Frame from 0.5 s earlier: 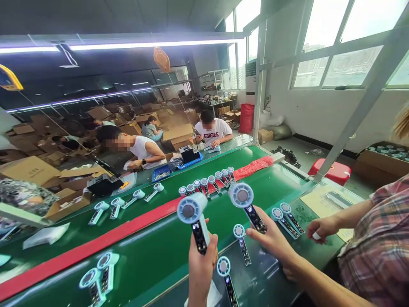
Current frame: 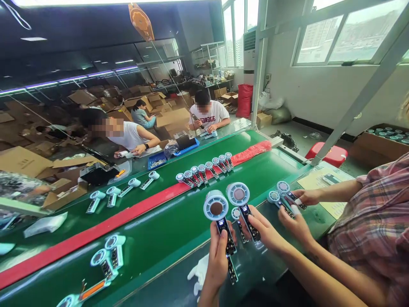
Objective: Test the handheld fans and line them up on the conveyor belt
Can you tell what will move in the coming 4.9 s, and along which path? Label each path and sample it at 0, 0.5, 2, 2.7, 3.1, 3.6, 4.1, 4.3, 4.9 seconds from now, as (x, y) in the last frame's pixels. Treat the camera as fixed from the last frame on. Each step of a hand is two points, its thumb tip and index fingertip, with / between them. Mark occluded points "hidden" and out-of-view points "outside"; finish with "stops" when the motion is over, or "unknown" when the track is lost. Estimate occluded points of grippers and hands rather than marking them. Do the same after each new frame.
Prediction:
light blue handheld fan: hidden hidden hidden (220, 213) (219, 211) (209, 204) (177, 195) (168, 195) (166, 192)
light blue handheld fan: (242, 206) (244, 204) (243, 200) (244, 200) (243, 198) (228, 192) (192, 185) (181, 186) (174, 187)
right hand: (247, 215)/(243, 217) (246, 211)/(244, 218) (248, 216)/(237, 209) (247, 217)/(238, 199) (251, 209)/(237, 202) (235, 201)/(226, 204) (196, 191)/(191, 196) (184, 190)/(181, 192) (172, 187)/(173, 189)

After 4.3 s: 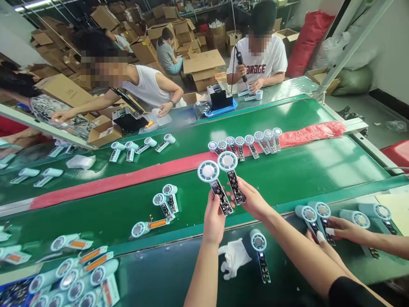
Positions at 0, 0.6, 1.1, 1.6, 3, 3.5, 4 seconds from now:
light blue handheld fan: (213, 181) (195, 158) stops
light blue handheld fan: (231, 171) (204, 154) stops
light blue handheld fan: (162, 204) (162, 204) (162, 204) (167, 201) (292, 305) (291, 299) (290, 293)
light blue handheld fan: (171, 195) (171, 195) (171, 195) (176, 193) outside outside outside
left hand: (218, 193)/(222, 188) (197, 163)/(197, 159) (193, 174)/(189, 171) (183, 203)/(180, 205) outside/(288, 295) unknown
right hand: (237, 181)/(228, 180) (203, 155)/(203, 157) (209, 169)/(208, 168) (225, 202)/(223, 203) outside/(333, 303) outside outside/(331, 306)

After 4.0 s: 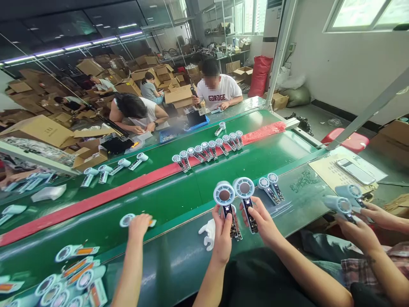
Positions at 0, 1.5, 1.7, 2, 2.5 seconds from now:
light blue handheld fan: (226, 205) hidden hidden (194, 201) (193, 213)
light blue handheld fan: (246, 199) (252, 193) (255, 192) (273, 193) (276, 202)
right hand: (248, 206)/(245, 202) (252, 201)/(251, 195) (256, 200)/(254, 195) (274, 203)/(274, 198) (277, 209)/(278, 205)

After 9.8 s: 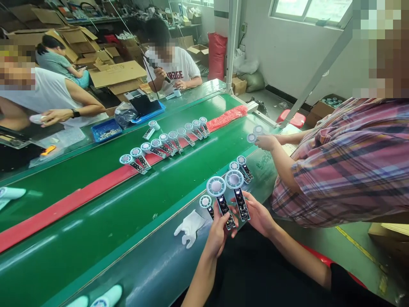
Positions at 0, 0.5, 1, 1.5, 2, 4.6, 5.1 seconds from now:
light blue handheld fan: (220, 196) (218, 203) (223, 216) (215, 221) (224, 216) hidden hidden
light blue handheld fan: (237, 189) (239, 194) (250, 190) (253, 185) (253, 188) hidden hidden
left hand: (230, 210)/(223, 198) (239, 221)/(222, 203) (252, 227)/(229, 216) (250, 224)/(236, 222) (246, 226)/(235, 223) unknown
right hand: (247, 200)/(238, 194) (253, 236)/(238, 199) (252, 224)/(243, 204) (250, 210)/(250, 203) (256, 216)/(252, 206) unknown

